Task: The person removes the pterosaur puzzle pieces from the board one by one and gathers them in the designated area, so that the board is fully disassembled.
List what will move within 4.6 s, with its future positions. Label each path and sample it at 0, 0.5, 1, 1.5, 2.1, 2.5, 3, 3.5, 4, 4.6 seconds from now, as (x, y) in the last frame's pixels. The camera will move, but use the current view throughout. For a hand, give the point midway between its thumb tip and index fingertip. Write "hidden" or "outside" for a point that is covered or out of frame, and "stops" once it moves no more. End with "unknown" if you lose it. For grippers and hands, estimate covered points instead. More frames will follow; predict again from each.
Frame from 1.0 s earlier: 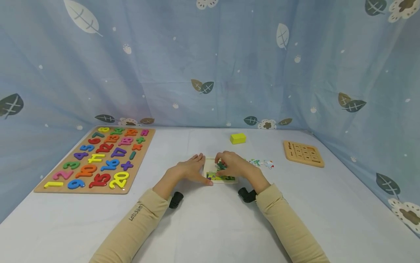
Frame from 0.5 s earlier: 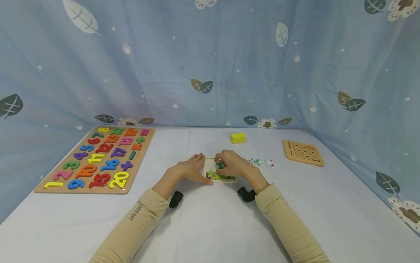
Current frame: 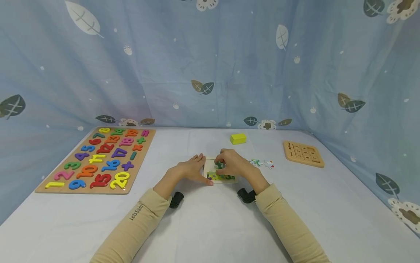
teal-green pterosaur body puzzle piece: (220, 166) (225, 163) (238, 163) (246, 164) (255, 166) (259, 168) (260, 170) stops
right hand: (213, 169) (219, 166) (233, 167) (241, 167) (250, 169) (255, 172) stops

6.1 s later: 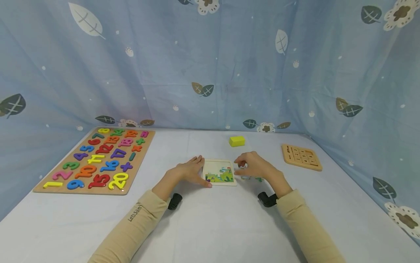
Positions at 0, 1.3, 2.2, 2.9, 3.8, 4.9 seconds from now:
right hand: (234, 170) (221, 171) stops

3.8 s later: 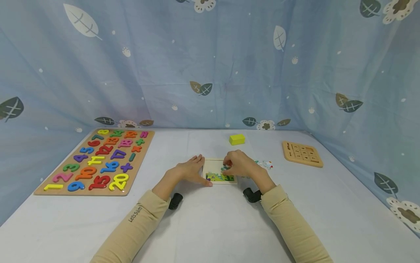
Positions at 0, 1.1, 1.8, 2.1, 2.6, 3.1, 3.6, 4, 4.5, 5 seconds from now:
white and teal pterosaur wing puzzle piece: (226, 167) (226, 165) (238, 164) (243, 164) (249, 165) (257, 166) (264, 167) (269, 169) (271, 172) (271, 173)
right hand: (221, 172) (221, 168) (234, 167) (238, 168) (246, 168) (253, 168) (260, 170) (265, 172) (268, 175) (267, 178)

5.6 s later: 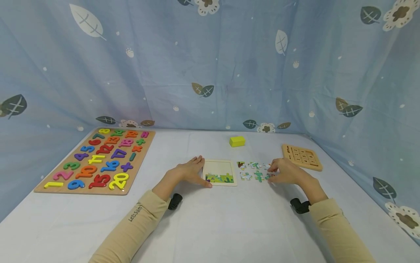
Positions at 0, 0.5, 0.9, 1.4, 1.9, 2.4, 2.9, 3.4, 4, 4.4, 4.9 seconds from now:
right hand: (267, 179) (264, 177) (257, 176) (245, 174) (229, 172) (212, 175) (204, 178) (204, 180) stops

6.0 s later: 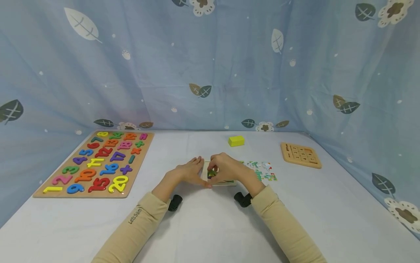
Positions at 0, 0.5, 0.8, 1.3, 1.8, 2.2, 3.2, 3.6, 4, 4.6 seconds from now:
green corner puzzle piece with dark patch: (211, 173) (212, 172) (210, 172) (212, 170) (223, 173) (231, 176) (246, 184) (248, 186) (249, 188) (248, 190)
right hand: (206, 180) (207, 176) (205, 176) (207, 174) (219, 177) (227, 180) (243, 189) (246, 191) (247, 192) (238, 188)

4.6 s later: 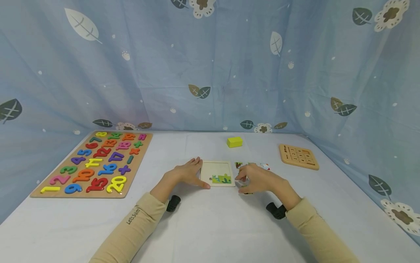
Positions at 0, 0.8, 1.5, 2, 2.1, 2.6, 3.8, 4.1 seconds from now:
right hand: (237, 188) (213, 181) stops

